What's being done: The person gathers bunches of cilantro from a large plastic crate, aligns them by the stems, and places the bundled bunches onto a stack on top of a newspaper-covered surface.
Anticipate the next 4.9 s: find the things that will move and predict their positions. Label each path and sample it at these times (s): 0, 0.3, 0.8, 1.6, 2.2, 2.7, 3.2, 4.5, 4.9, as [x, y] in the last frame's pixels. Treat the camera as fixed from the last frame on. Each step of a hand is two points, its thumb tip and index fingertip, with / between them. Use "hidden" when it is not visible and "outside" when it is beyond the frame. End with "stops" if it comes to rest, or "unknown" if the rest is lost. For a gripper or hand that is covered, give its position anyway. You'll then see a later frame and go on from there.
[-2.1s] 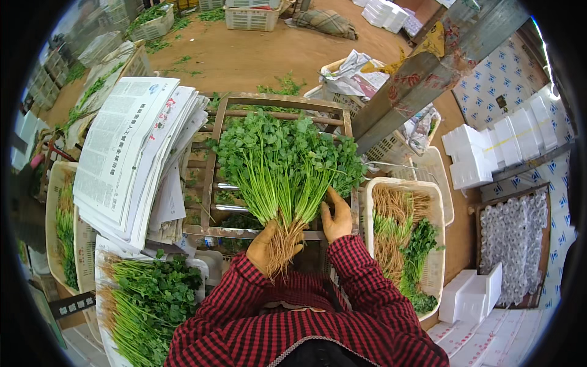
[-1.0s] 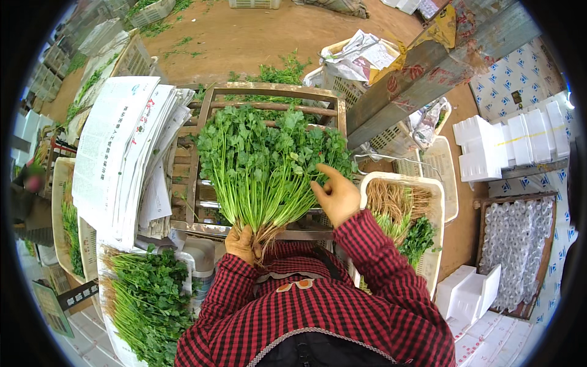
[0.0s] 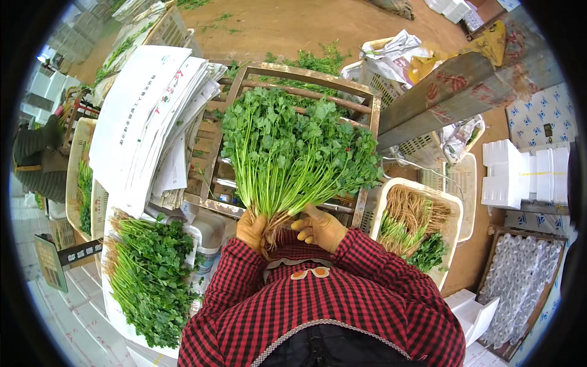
large cilantro bunch with roots: [288, 161] [285, 158] [281, 156] [287, 151] [279, 153] [273, 153] [285, 151] [276, 163] [280, 172]
left hand: [265, 217]/[265, 206] [274, 221]/[273, 203] [268, 200]/[281, 211] [295, 208]/[293, 203] [233, 173]/[218, 165] [241, 166]/[237, 156] [258, 169]/[249, 157] [223, 224]/[230, 209] [270, 211]/[244, 163]
right hand: [310, 204]/[296, 214] [282, 195]/[284, 202] [276, 208]/[281, 206] [292, 217]/[303, 213] [333, 159]/[354, 150] [315, 145]/[336, 139] [305, 154]/[336, 134] [368, 166]/[371, 153] [315, 186]/[328, 159]

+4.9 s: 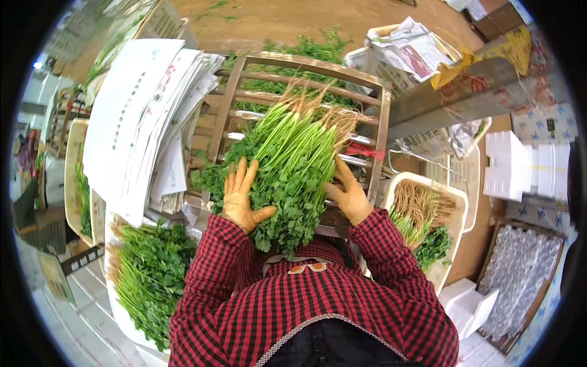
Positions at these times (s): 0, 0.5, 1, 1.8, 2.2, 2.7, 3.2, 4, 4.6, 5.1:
large cilantro bunch with roots: [288, 172] [282, 173] [274, 176] [287, 162] [296, 159] [287, 160] [289, 157] [291, 159] [293, 161] [293, 167]
long loose cilantro sprig: hidden hidden hidden hidden hidden hidden hidden [305, 187] [339, 191] [276, 161]
left hand: [278, 212]/[249, 162] [262, 245]/[237, 209] [219, 235]/[203, 218] [295, 188]/[267, 146] [294, 190]/[267, 148] [294, 190]/[266, 151] [290, 186]/[268, 146] [305, 160]/[318, 153] [301, 163]/[313, 155] [301, 167]/[316, 153]
right hand: [324, 185]/[337, 156] [336, 184]/[348, 160] [285, 208]/[277, 148] [313, 162]/[326, 140] [362, 97]/[354, 100] [303, 131]/[305, 115] [314, 147]/[322, 149] [321, 202]/[323, 209] [466, 140]/[448, 112] [303, 162]/[301, 138]

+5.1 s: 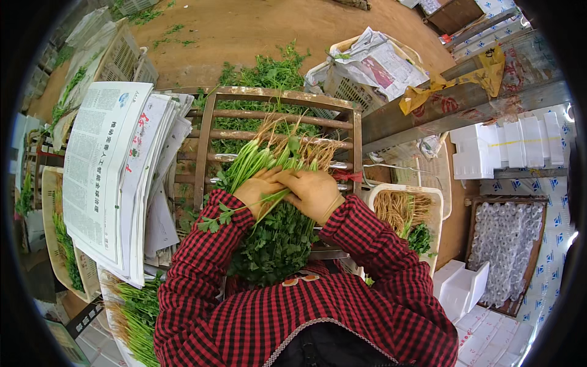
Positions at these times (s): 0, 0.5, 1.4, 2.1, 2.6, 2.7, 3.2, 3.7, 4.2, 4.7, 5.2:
long loose cilantro sprig: [261, 200] [333, 36] hidden hidden hidden hidden hidden hidden hidden hidden hidden
left hand: [284, 199]/[295, 183] [287, 198]/[297, 187] [269, 204]/[264, 181] [265, 209]/[272, 194] [270, 213]/[274, 197] [267, 205]/[267, 188] [260, 203]/[256, 190] [240, 195]/[236, 186] [276, 194]/[284, 171] [265, 190]/[281, 177] [269, 200]/[273, 173]
right hand: [288, 197]/[282, 174] [352, 68]/[367, 60] [290, 135]/[294, 108] [293, 99]/[297, 92] [277, 169]/[276, 167] [277, 175]/[276, 172] [341, 167]/[343, 157] [307, 177]/[318, 162] [299, 161]/[309, 159] [310, 174]/[329, 150] [318, 193]/[335, 172]

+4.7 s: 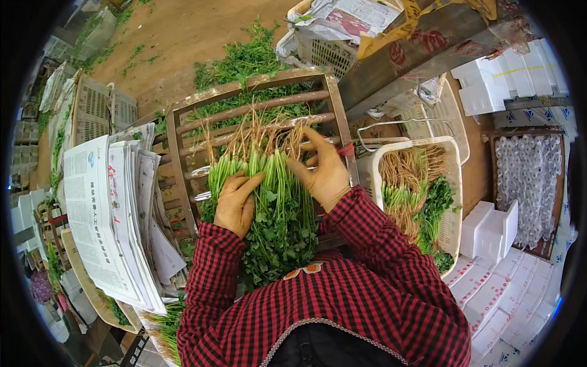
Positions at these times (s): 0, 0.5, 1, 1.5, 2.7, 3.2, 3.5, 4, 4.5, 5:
left hand: [249, 193]/[261, 175] [258, 200]/[253, 172] [249, 200]/[244, 170] [245, 197]/[262, 177] [251, 200]/[241, 179] [263, 197]/[248, 170] [265, 198]/[249, 167] [262, 196]/[248, 165] [298, 213]/[299, 178] [283, 213]/[286, 186]
right hand: [290, 164]/[306, 130] [306, 181]/[321, 151] [290, 170]/[287, 162] [278, 163]/[277, 145] [280, 128]/[287, 118] [271, 217]/[269, 193] [304, 184]/[303, 170] [302, 151]/[305, 155] [291, 157]/[291, 168] [337, 78]/[329, 69]

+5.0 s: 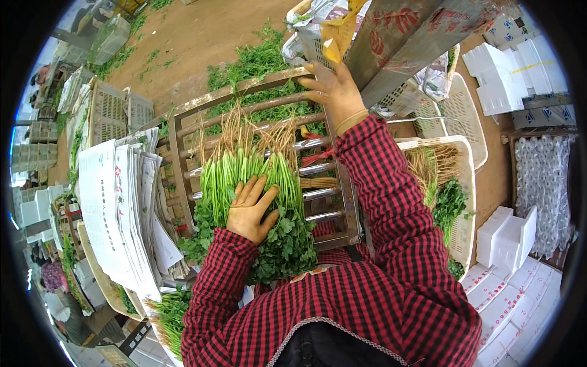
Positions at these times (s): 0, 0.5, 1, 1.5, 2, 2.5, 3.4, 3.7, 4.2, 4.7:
left hand: [272, 214]/[274, 188] [268, 205]/[264, 175] [264, 204]/[269, 182] [272, 201]/[275, 179] [248, 196]/[235, 174] [254, 197]/[233, 173] [251, 197]/[230, 172] [249, 197]/[228, 173] [235, 197]/[223, 171] [247, 198]/[239, 174]
right hand: [314, 78]/[310, 69] [282, 230]/[276, 203] [283, 165]/[290, 142] [279, 151]/[302, 120] [268, 151]/[280, 117] [241, 165]/[252, 152] [242, 152]/[251, 143] [249, 144]/[250, 143] [263, 194]/[268, 192] [296, 125]/[298, 108]

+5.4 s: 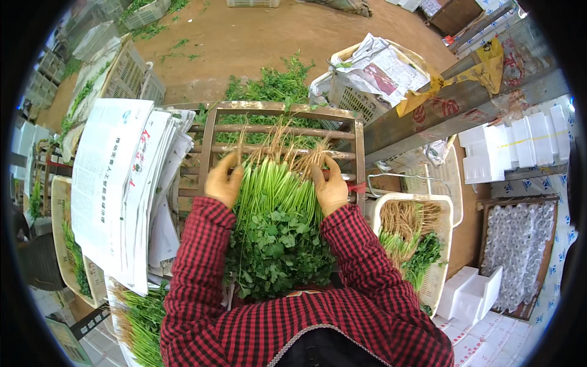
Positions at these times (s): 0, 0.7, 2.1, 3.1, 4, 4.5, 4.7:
large cilantro bunch with roots: [278, 209] [287, 212] [326, 143] [313, 194] [309, 223] stops
left hand: [243, 170]/[236, 153] [266, 179]/[264, 160] [204, 273]/[197, 261] [314, 276]/[319, 258] [292, 233]/[274, 203] [306, 226]/[286, 205] [304, 220]/[282, 199]
right hand: [313, 168]/[327, 157] [286, 161]/[288, 147] [409, 112]/[402, 98] [363, 147]/[357, 149] [351, 177]/[351, 170] stops

